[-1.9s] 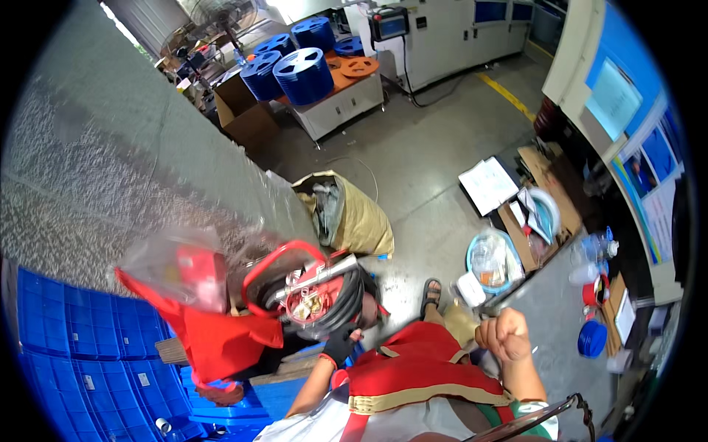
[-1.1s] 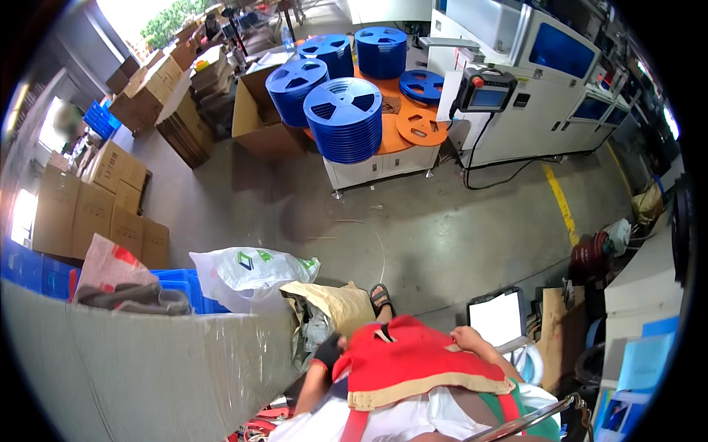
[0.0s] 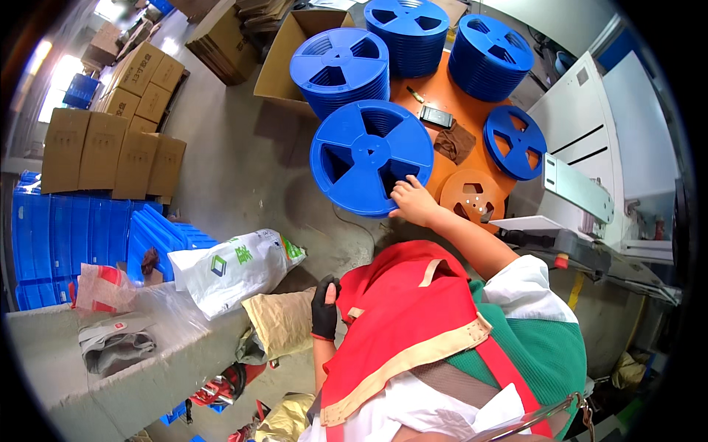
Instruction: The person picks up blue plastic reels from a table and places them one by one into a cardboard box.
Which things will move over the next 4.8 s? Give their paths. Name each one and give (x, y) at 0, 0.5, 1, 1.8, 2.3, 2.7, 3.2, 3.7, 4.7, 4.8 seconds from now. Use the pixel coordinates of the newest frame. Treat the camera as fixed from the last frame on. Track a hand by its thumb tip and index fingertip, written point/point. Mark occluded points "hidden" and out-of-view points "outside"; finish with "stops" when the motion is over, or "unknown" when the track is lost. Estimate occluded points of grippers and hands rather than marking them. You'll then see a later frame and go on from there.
blue plastic reel: (371, 152) (302, 256) (292, 296) (298, 309) (292, 312) hidden hidden hidden hidden hidden
blue plastic reel: hidden (368, 151) (364, 158) (305, 281) (289, 297) hidden hidden hidden hidden hidden
blue plastic reel: hidden hidden hidden (369, 156) (343, 156) (308, 255) (286, 305) hidden hidden hidden
blue plastic reel: hidden hidden hidden hidden hidden (369, 156) (356, 170) (304, 261) hidden hidden
blue plastic reel: hidden hidden hidden hidden hidden hidden hidden (370, 158) (308, 252) (306, 254)
left hand: (331, 286)/(334, 279) (265, 338)/(281, 306) (256, 347)/(267, 329) (260, 325)/(271, 316) (265, 326)/(275, 319) (253, 327)/(271, 303) (252, 334)/(263, 329) (246, 335)/(264, 310) (265, 329)/(270, 306) (266, 332)/(272, 308)
right hand: (392, 215)/(395, 194) (375, 204)/(363, 235) (390, 219)/(389, 201) (389, 204)/(394, 185) (417, 162)/(400, 176) (372, 208)/(369, 217) (388, 210)/(388, 196) (368, 213)/(361, 227) (375, 206)/(366, 225) (374, 205)/(365, 223)

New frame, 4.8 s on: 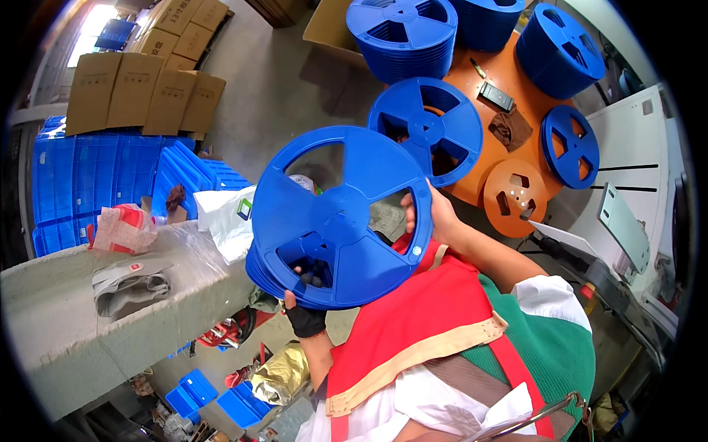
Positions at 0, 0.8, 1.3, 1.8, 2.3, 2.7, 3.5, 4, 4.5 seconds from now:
blue plastic reel: (341, 215) (321, 263) hidden hidden hidden hidden hidden hidden hidden
blue plastic reel: (426, 129) (372, 159) (339, 233) (320, 267) hidden hidden hidden hidden hidden
blue plastic reel: hidden hidden (423, 133) (409, 144) (342, 225) (330, 247) (321, 243) hidden hidden
blue plastic reel: hidden hidden hidden hidden (424, 133) (424, 133) (349, 195) (328, 243) (325, 240)
blue plastic reel: hidden hidden hidden hidden hidden hidden (427, 132) (427, 132) (384, 151)
left hand: (286, 293)/(295, 269) (287, 298)/(288, 273) (290, 306)/(299, 288) (284, 308)/(285, 291) (286, 289)/(297, 266) (290, 303)/(292, 286) (281, 290)/(289, 264) (291, 301)/(289, 280) (289, 288)/(290, 270)
right hand: (422, 180)/(409, 196) (454, 158)/(438, 167) (412, 183)/(412, 193) (430, 183)/(437, 168) (416, 187)/(404, 205) (437, 187)/(445, 169) (431, 182)/(423, 191) (438, 191)/(441, 172) (464, 147)/(449, 156)

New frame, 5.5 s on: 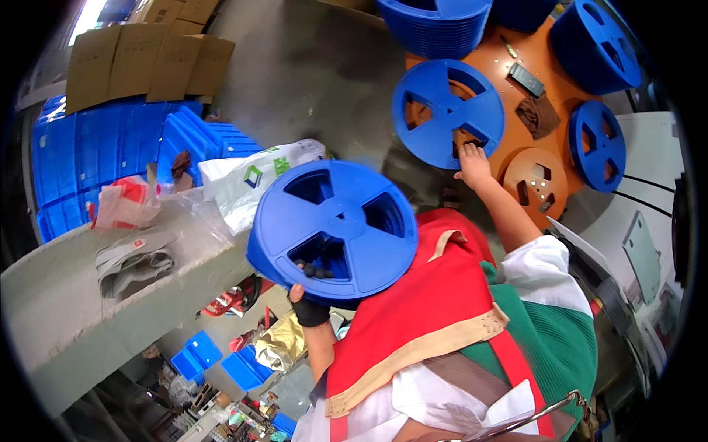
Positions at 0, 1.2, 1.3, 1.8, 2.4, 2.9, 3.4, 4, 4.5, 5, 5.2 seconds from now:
blue plastic reel: (448, 112) (341, 219) (338, 224) (339, 214) hidden hidden hidden hidden hidden hidden hidden
blue plastic reel: hidden (449, 114) (449, 114) (407, 125) (351, 212) (326, 223) (272, 207) hidden hidden hidden hidden
blue plastic reel: hidden hidden hidden hidden (449, 112) (444, 116) (341, 135) (255, 96) (227, 16) outside outside
left hand: (300, 286)/(300, 262) (299, 284)/(300, 260) (298, 287)/(299, 264) (285, 275)/(301, 246) (300, 282)/(304, 256) (283, 289)/(288, 268) (243, 251)/(251, 231) (206, 156)/(216, 139) (201, 64)/(213, 54) outside outside
right hand: (458, 172)/(462, 147) (450, 172)/(456, 153) (456, 171)/(458, 154) (493, 138)/(480, 143) (438, 170)/(442, 162) (450, 170)/(453, 157) (414, 150)/(401, 151) (333, 72)/(313, 86) (209, 48)/(217, 38) outside outside

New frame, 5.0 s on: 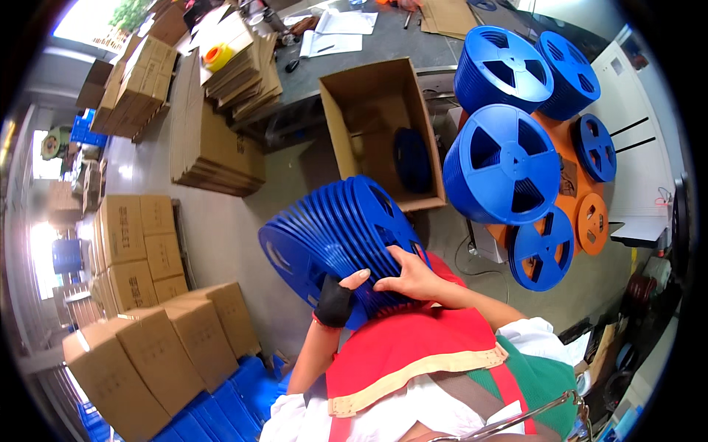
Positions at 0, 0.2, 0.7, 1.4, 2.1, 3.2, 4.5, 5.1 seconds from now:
blue plastic reel: (304, 260) (325, 182) (357, 137) hidden hidden hidden hidden hidden
blue plastic reel: (382, 230) (397, 186) (409, 136) (385, 146) (384, 163) stops
blue plastic reel: (542, 248) (542, 248) (542, 248) (542, 248) (542, 248) (542, 248) (430, 273) (224, 262)
blue plastic reel: hidden hidden hidden hidden hidden hidden (441, 281) (354, 191)
left hand: (364, 273)/(365, 251) (376, 198)/(384, 184) (397, 150)/(407, 148) (363, 155)/(374, 159) (361, 183)/(354, 188) (353, 274)/(352, 273) (367, 292)/(378, 281) (197, 304)/(207, 299)
right hand: (378, 288)/(380, 253) (404, 210)/(400, 194) (424, 158)/(417, 155) (396, 164)/(393, 162) (389, 185)/(402, 181) (499, 282)/(514, 271) (502, 333)/(475, 333) (437, 191)/(410, 198)

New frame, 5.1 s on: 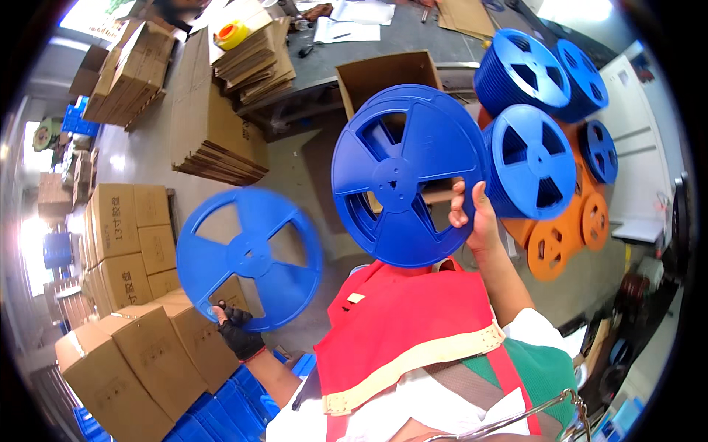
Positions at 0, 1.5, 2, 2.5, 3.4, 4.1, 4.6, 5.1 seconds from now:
blue plastic reel: (249, 257) (303, 128) (318, 124) hidden hidden hidden hidden hidden
blue plastic reel: (400, 179) (378, 94) (323, 123) (337, 110) hidden hidden hidden hidden
blue plastic reel: (534, 160) (534, 160) (534, 160) (461, 88) (382, 95) (358, 91) hidden hidden
blue plastic reel: hidden hidden hidden (530, 159) (530, 159) (442, 99) (420, 101) (410, 105)
left hand: (214, 306)/(225, 300) (266, 112)/(296, 115) (273, 91)/(301, 95) (292, 98)/(315, 100) (307, 129)/(318, 123) (311, 109)/(326, 99) (309, 108)/(327, 99) (326, 94)/(335, 91)
right hand: (485, 183)/(458, 188) (474, 116)/(436, 107) (486, 150)/(507, 152) (535, 144)/(522, 133) (484, 161)/(499, 161) (503, 156)/(495, 149) (470, 161)/(460, 158) (504, 212)/(517, 205)

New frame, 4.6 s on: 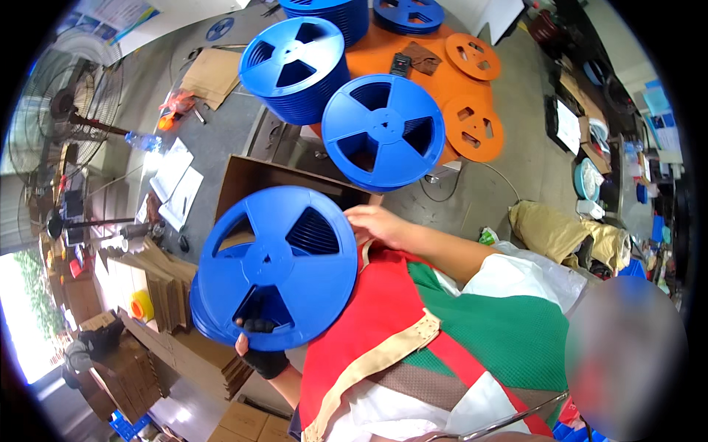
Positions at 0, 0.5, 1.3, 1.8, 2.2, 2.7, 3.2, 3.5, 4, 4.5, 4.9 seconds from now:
blue plastic reel: (384, 126) (382, 132) (289, 220) (276, 245) (269, 253) (258, 267) (263, 269) (260, 272) (254, 276) (253, 274) hidden
blue plastic reel: hidden hidden (386, 129) (386, 129) (351, 133) (320, 174) (314, 182) (301, 191) (296, 197) (294, 211) (281, 261)
left hand: (242, 340)/(240, 320) (236, 321)/(236, 309) (252, 306)/(250, 283) (247, 312)/(243, 295) (249, 310)/(242, 293) (248, 315)/(243, 298) (241, 316)/(241, 300) (240, 318)/(240, 302) (239, 318)/(244, 301) (235, 319)/(243, 289) (237, 329)/(239, 309)
right hand: (350, 211)/(343, 216) (415, 191)/(417, 170) (370, 156)/(365, 177) (431, 182)/(423, 156) (431, 140)/(417, 156) (406, 157)/(396, 172) (397, 165)/(386, 179) (384, 172)/(376, 186) (376, 172)/(370, 186) (369, 183)/(362, 196) (399, 184)/(400, 171)

